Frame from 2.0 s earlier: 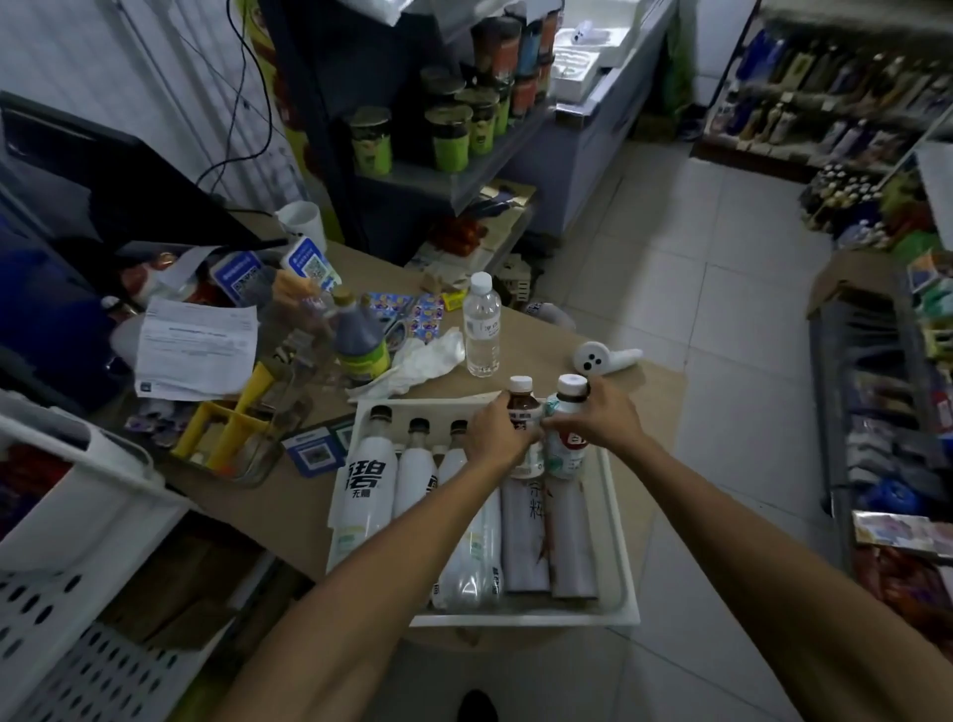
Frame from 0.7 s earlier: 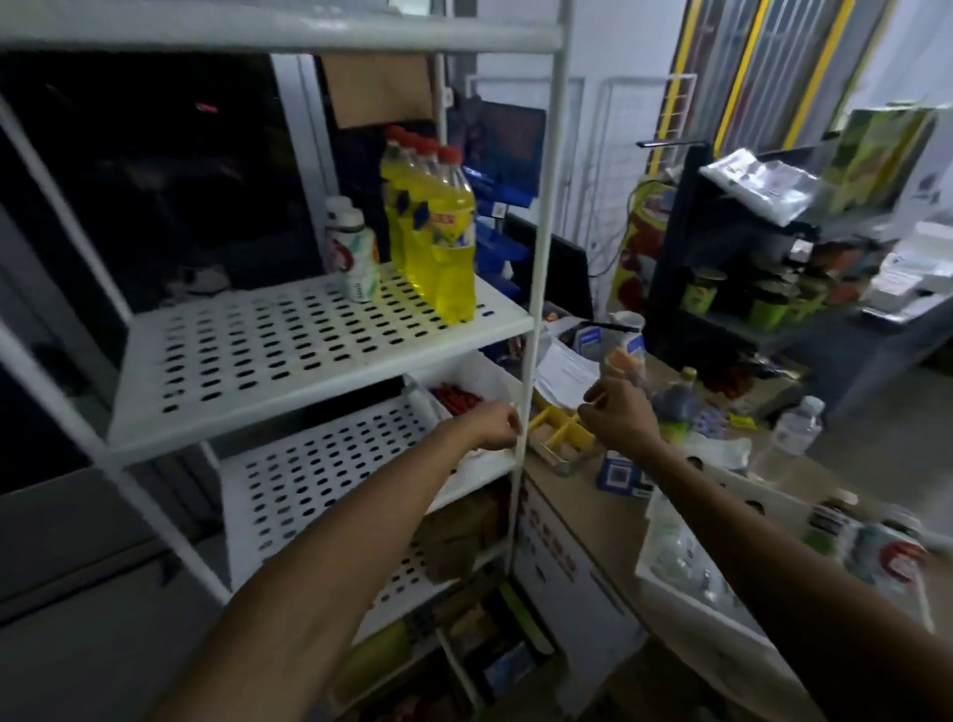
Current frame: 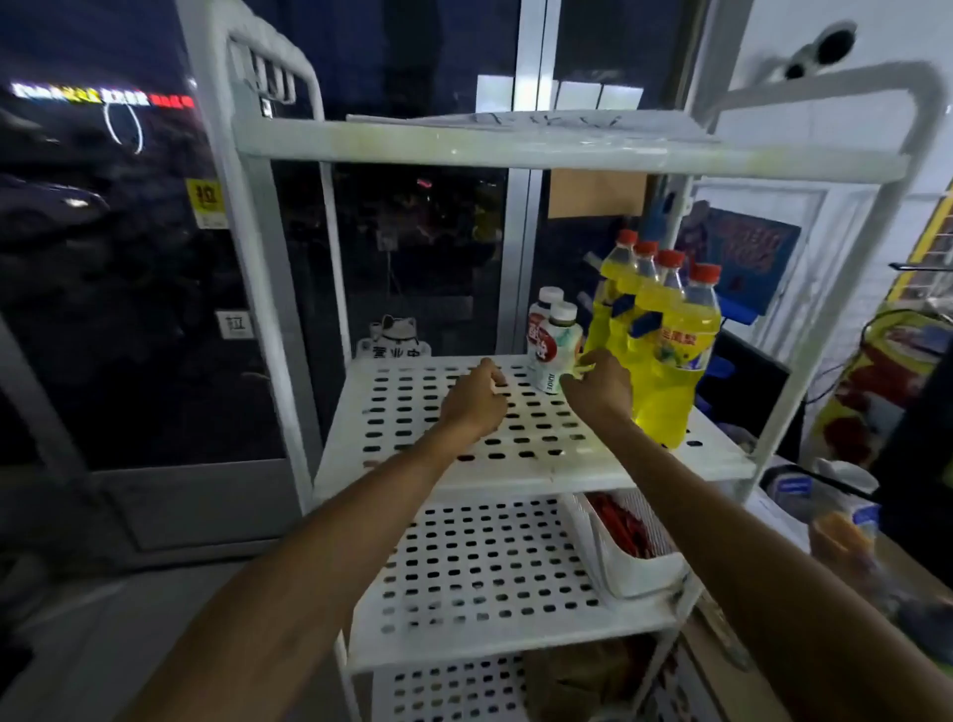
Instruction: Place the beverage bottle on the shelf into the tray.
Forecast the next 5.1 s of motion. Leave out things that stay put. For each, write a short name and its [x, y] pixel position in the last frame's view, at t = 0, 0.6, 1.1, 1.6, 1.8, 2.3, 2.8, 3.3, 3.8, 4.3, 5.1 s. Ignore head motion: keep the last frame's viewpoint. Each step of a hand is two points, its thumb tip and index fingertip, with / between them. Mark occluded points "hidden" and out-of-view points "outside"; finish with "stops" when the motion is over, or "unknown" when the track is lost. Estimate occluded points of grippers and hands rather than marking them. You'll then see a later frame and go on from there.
white bottle with red label: [543, 320] [548, 314] [541, 330] [515, 395] [556, 432] outside outside outside outside outside outside
white bottle with red label: [557, 348] [556, 342] [565, 355] [582, 420] [651, 525] outside outside outside outside outside outside
left hand: [490, 395]/[503, 383] [545, 337]/[531, 296] [558, 341]/[541, 313] [540, 412]/[519, 363] [584, 460]/[563, 391] outside outside outside outside outside [601, 504]/[602, 525]
right hand: [563, 377]/[580, 364] [532, 353]/[570, 328] [538, 367]/[582, 345] [547, 431]/[603, 409] [606, 522]/[681, 504] outside outside outside outside outside [708, 578]/[719, 550]

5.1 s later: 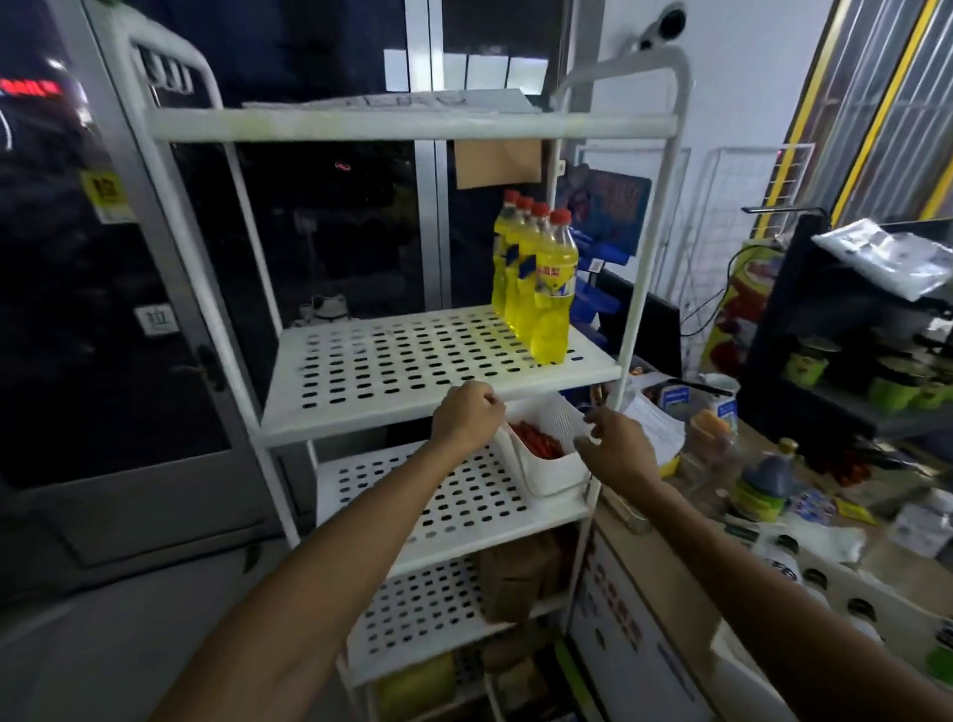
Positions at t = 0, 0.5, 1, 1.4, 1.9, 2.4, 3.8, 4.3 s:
yellow soda bottle with red cap: [552, 289] [552, 289] [565, 292] [568, 294] [624, 455] [868, 674] [910, 673] [910, 673]
yellow soda bottle with red cap: [532, 277] [532, 277] [534, 273] [522, 285] [590, 358] [797, 551] [856, 636] [856, 636]
left hand: [497, 402]/[498, 418] [506, 317]/[500, 306] [545, 305]/[525, 296] [544, 307]/[513, 291] [612, 395]/[571, 363] [827, 592]/[771, 542] [758, 511]/[731, 502] [511, 302]/[509, 319]
right hand: [576, 440]/[585, 422] [534, 304]/[581, 282] [539, 309]/[576, 289] [539, 312]/[578, 295] [589, 461]/[639, 448] [814, 654]/[886, 666] [877, 653]/[902, 692] [602, 360]/[611, 353]

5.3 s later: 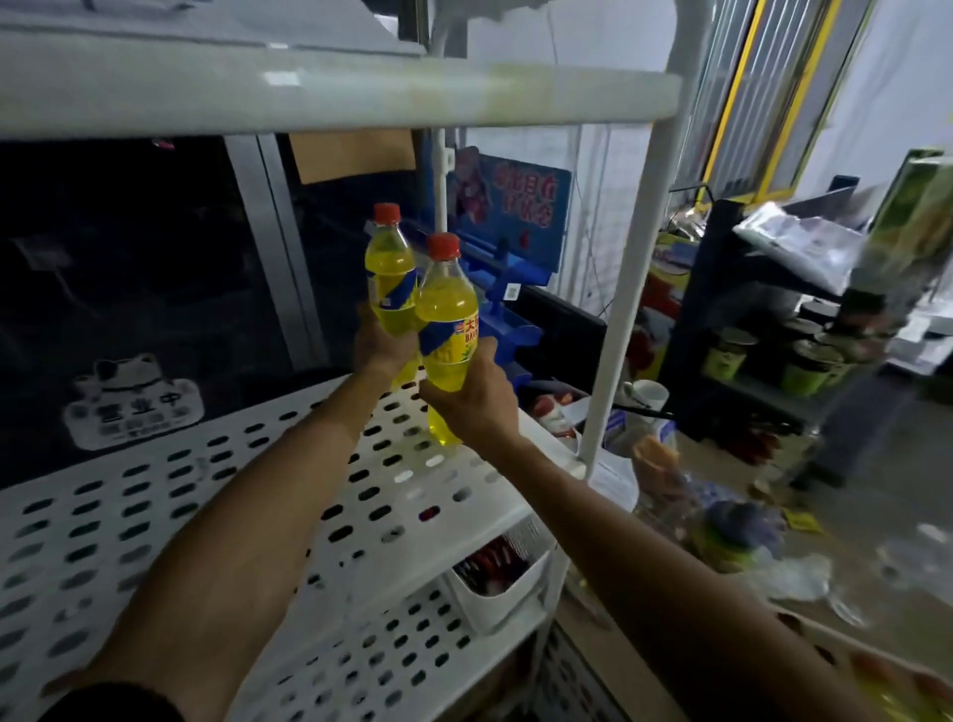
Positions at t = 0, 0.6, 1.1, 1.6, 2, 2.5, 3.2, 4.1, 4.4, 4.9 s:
yellow soda bottle with red cap: [447, 339] [598, 473] outside outside outside outside outside outside outside outside
yellow soda bottle with red cap: [392, 295] [499, 407] [889, 657] outside outside outside outside outside stops
left hand: [422, 319]/[385, 306] [552, 433]/[460, 390] outside/[795, 598] outside/[845, 674] outside/[819, 663] outside/[833, 674] outside/[830, 686] outside/[820, 707] [756, 684]/[732, 695] [768, 667]/[758, 681]
right hand: [420, 385]/[462, 354] [563, 536]/[617, 494] outside outside outside outside outside outside outside outside

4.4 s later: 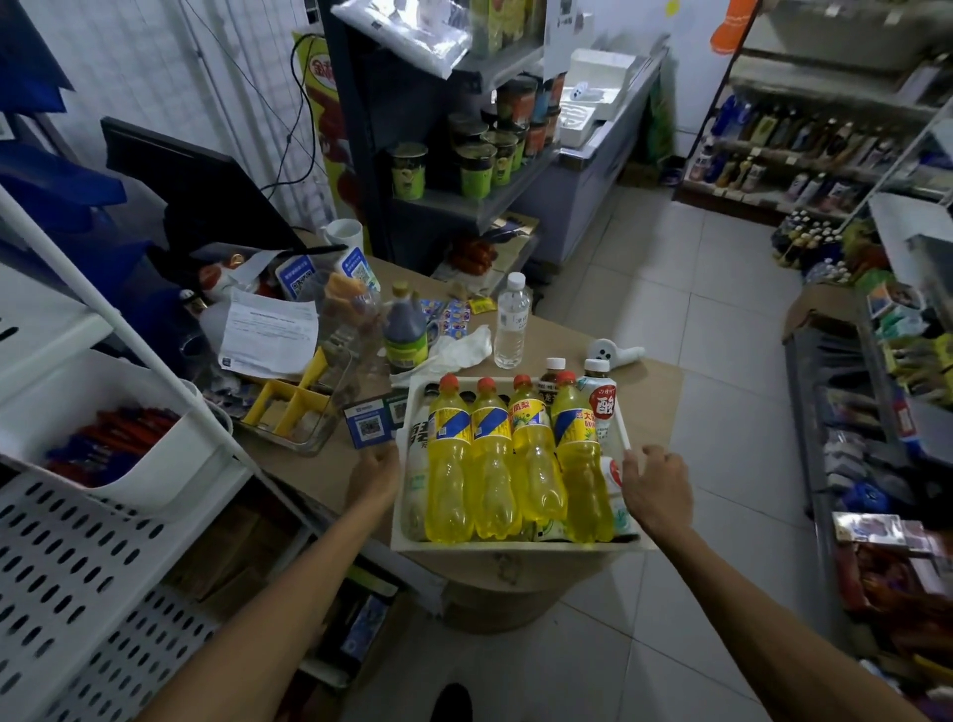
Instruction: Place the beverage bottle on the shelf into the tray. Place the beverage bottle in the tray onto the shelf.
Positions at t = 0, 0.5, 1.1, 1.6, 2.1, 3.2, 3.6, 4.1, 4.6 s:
green-label tea bottle: [552, 378] [552, 378] [552, 378] [552, 378] [552, 378] [692, 420] [871, 364] [947, 308] [896, 234]
white bottle with red label: [597, 399] [597, 399] [597, 399] [597, 399] [597, 399] [741, 460] [924, 408] outside [927, 263]
white bottle with red label: [614, 491] [614, 491] [614, 491] [614, 491] [614, 491] [748, 586] [948, 524] outside [939, 301]
yellow soda bottle with red cap: [533, 451] [533, 451] [533, 451] [533, 451] [533, 451] [651, 496] [834, 432] [922, 355] [873, 258]
yellow soda bottle with red cap: [491, 459] [491, 459] [491, 459] [491, 459] [491, 459] [605, 484] [794, 416] [892, 336] [851, 238]
yellow soda bottle with red cap: [579, 459] [579, 459] [579, 459] [579, 459] [579, 459] [705, 527] [896, 463] outside [907, 277]
yellow soda bottle with red cap: [448, 460] [448, 460] [448, 460] [448, 460] [448, 460] [556, 470] [749, 396] [856, 317] [823, 224]
left hand: [391, 442]/[389, 457] [405, 426]/[413, 438] [405, 420]/[406, 437] [413, 409]/[414, 433] [411, 410]/[405, 425] [528, 394]/[527, 428] [702, 336]/[684, 371] [809, 276]/[780, 315] [795, 208]/[769, 236]
right hand: [627, 452]/[643, 456] [622, 464]/[623, 480] [613, 420]/[618, 451] [616, 416]/[612, 448] [615, 421]/[607, 458] [764, 485]/[744, 522] outside/[951, 467] outside [950, 258]/[936, 274]

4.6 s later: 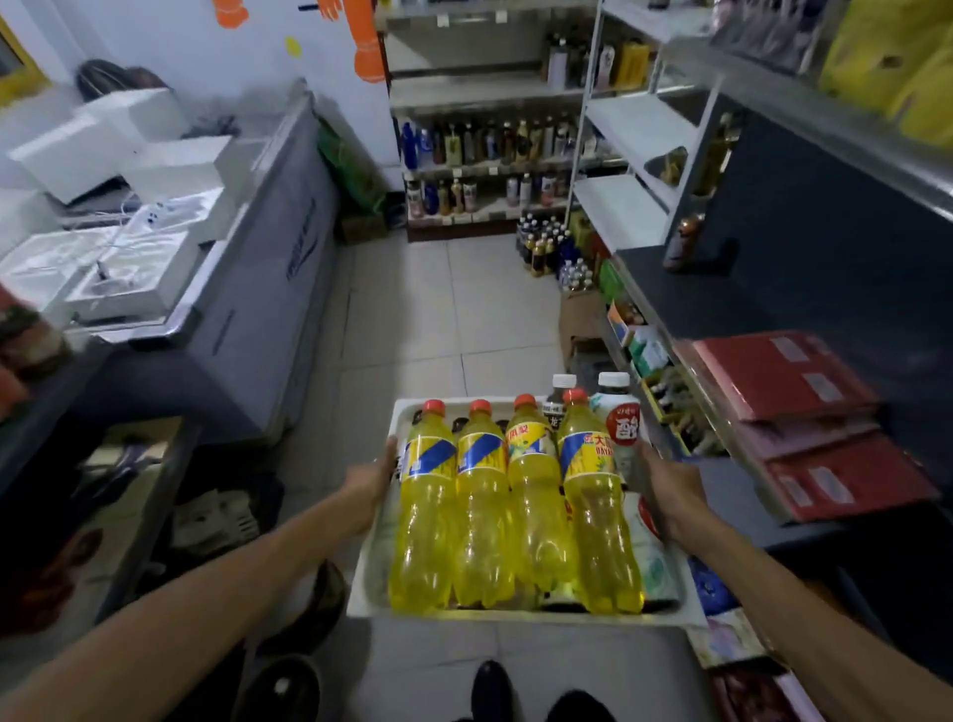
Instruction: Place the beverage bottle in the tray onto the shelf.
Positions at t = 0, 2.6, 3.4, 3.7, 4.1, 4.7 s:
white plastic tray: [524, 509] [575, 103] [612, 103] [613, 105] [614, 105] [621, 101]
green-label tea bottle: [560, 399] [610, 69] hidden hidden hidden hidden
white bottle with red label: [616, 421] [614, 82] [647, 88] [650, 89] [650, 88] hidden
white bottle with red label: [649, 548] [580, 110] [616, 112] [614, 117] [615, 116] [625, 114]
yellow soda bottle with red cap: [538, 493] [581, 89] [617, 91] [617, 93] [618, 92] [625, 90]
yellow soda bottle with red cap: [482, 503] [569, 87] [608, 89] [609, 91] [610, 91] [618, 88]
yellow soda bottle with red cap: [596, 503] [584, 94] [621, 95] [622, 97] [623, 96] [630, 95]
yellow soda bottle with red cap: [424, 506] [560, 73] [600, 74] [600, 75] [601, 75] [608, 70]
left hand: [399, 436]/[394, 476] [574, 63]/[572, 76] [618, 71]/[609, 70] [616, 67]/[606, 77] [598, 73]/[590, 90] [610, 71]/[599, 72]
right hand: [634, 441]/[631, 467] [610, 93]/[600, 95] [644, 96]/[635, 96] [645, 96]/[632, 103] [646, 97]/[634, 102] [659, 98]/[647, 102]

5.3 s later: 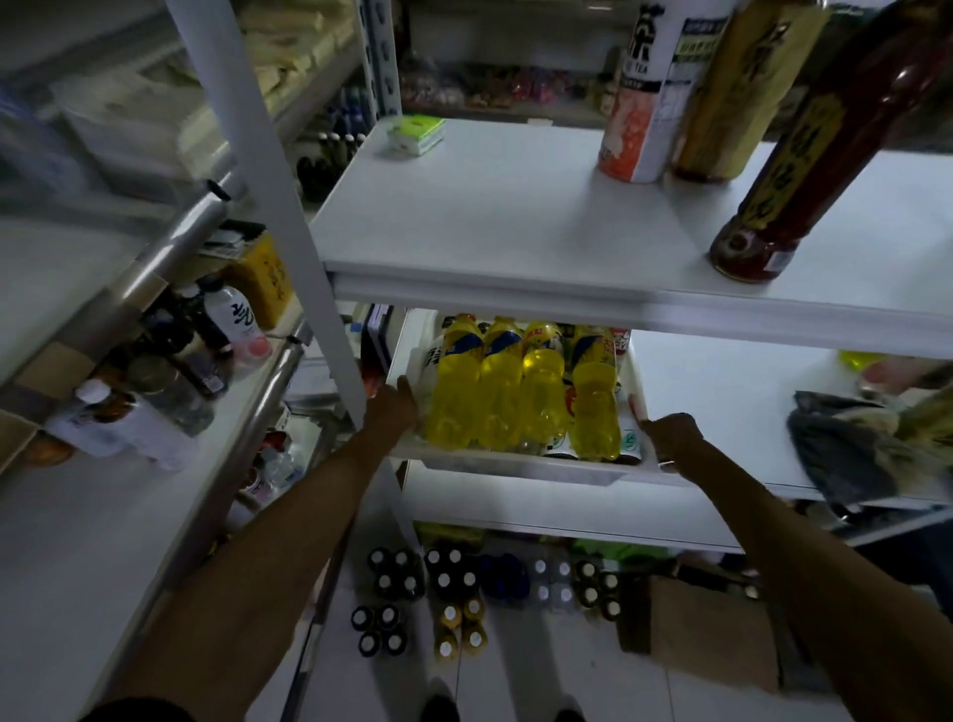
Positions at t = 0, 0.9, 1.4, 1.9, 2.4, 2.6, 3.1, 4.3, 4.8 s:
yellow soda bottle with red cap: [594, 392] [591, 388] [604, 414] [613, 490] [623, 522] [613, 490] [356, 555] hidden hidden
yellow soda bottle with red cap: [456, 383] [454, 390] [456, 406] [449, 435] [434, 494] [433, 491] [28, 685] hidden hidden
left hand: [404, 384]/[392, 391] [470, 415]/[428, 386] [486, 429]/[422, 388] [479, 482]/[407, 421] [476, 524]/[431, 496] [492, 526]/[438, 504] [201, 712]/[42, 675] unknown
right hand: [629, 401]/[647, 436] [563, 397]/[613, 391] [579, 440]/[633, 415] [585, 535]/[623, 503] [589, 564]/[614, 532] [575, 524]/[595, 499] outside/[329, 564] unknown

